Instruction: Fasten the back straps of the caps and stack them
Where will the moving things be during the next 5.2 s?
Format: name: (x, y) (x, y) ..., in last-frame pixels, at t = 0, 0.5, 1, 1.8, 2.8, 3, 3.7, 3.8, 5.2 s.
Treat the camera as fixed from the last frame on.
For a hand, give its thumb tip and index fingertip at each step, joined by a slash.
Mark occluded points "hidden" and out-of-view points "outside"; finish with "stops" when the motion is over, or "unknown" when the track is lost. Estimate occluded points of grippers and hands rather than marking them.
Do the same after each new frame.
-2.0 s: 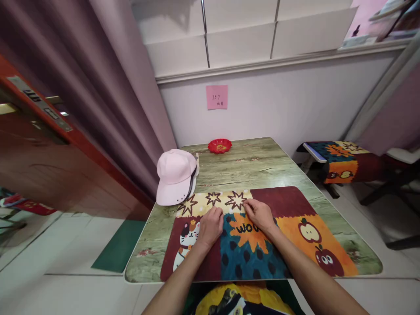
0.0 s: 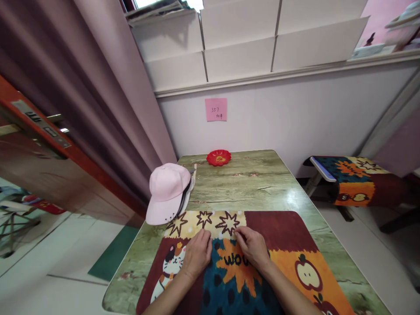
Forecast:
left hand: (209, 239)/(210, 241) (208, 239)/(211, 241) (216, 206)/(217, 210) (209, 166)/(213, 179) (201, 145)/(220, 171) (208, 150)/(221, 173) (162, 189)/(148, 185) (167, 185)/(144, 177) unknown
right hand: (237, 231)/(234, 235) (236, 232)/(233, 235) (230, 204)/(230, 210) (221, 167)/(224, 184) (234, 141)/(225, 168) (229, 146)/(225, 172) (230, 219)/(234, 224) stops

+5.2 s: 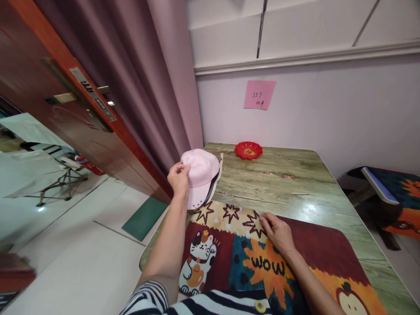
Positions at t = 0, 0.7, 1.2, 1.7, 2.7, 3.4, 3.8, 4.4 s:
pink baseball cap: hidden (250, 189) (271, 196) (261, 216) (282, 200) (274, 231) (280, 234) (266, 208)
right hand: (261, 219)/(263, 224) (273, 198)/(261, 194) (293, 191)/(282, 184) (281, 198)/(274, 194) (304, 190)/(303, 183) (292, 206)/(288, 204) (278, 240)/(275, 229) (279, 193)/(279, 198)

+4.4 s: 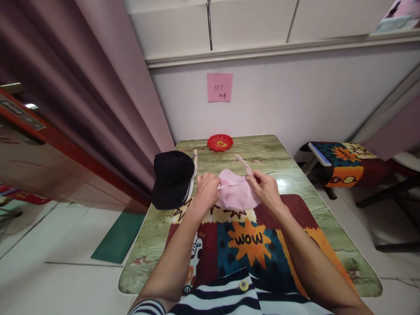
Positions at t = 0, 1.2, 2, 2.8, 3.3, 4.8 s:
left hand: (217, 188)/(222, 189) (229, 178)/(229, 172) (234, 179)/(230, 173) (231, 184)/(230, 177) (232, 184)/(231, 177) (229, 186)/(231, 180)
right hand: (247, 177)/(248, 181) (240, 168)/(238, 171) (233, 174)/(237, 183) (234, 178)/(235, 184) (235, 178)/(236, 185) (233, 181)/(233, 186)

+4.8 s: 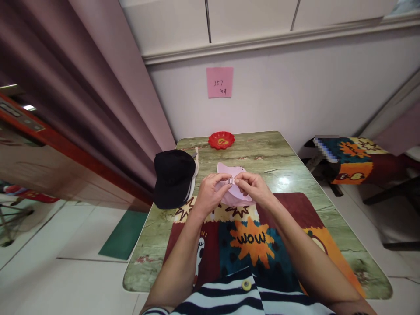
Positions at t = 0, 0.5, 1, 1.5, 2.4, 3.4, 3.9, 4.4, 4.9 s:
right hand: (234, 181)/(234, 186) (233, 181)/(234, 184) (234, 180)/(234, 182) (236, 181)/(236, 185) (235, 181)/(236, 185) (231, 188)/(228, 180) (248, 182)/(247, 182) (234, 183)/(232, 186) (234, 181)/(230, 179)

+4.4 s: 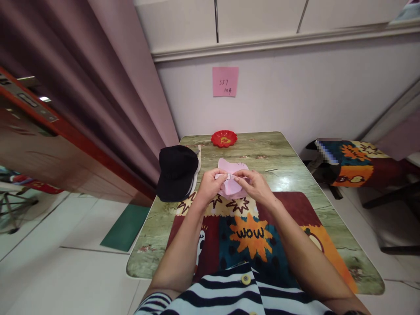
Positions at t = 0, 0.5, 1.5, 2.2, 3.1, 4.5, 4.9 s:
left hand: (229, 175)/(228, 178) (231, 175)/(229, 176) (236, 182)/(229, 172) (235, 178)/(233, 174) (238, 179)/(234, 172) (235, 179)/(239, 176) (236, 180)/(240, 178)
right hand: (235, 178)/(234, 180) (235, 175)/(232, 173) (235, 172)/(237, 176) (237, 168)/(239, 174) (241, 169)/(243, 174) (241, 176)/(243, 179) (239, 178)/(242, 181)

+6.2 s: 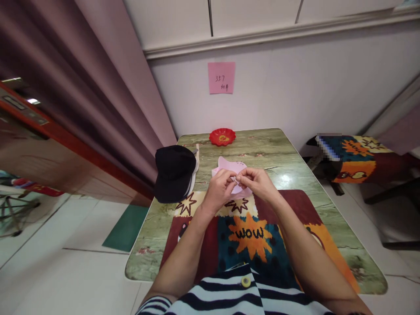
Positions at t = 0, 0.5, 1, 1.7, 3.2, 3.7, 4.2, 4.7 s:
left hand: (234, 181)/(238, 179) (235, 180)/(237, 179) (234, 180)/(238, 179) (232, 179)/(232, 181) (228, 184)/(226, 183) (218, 180)/(218, 180) (215, 181)/(214, 181) (223, 176)/(220, 182)
right hand: (236, 178)/(238, 182) (237, 177)/(238, 179) (235, 179)/(239, 180) (234, 178)/(238, 179) (231, 183)/(227, 178) (233, 180)/(229, 174) (233, 180)/(232, 182) (225, 182)/(224, 175)

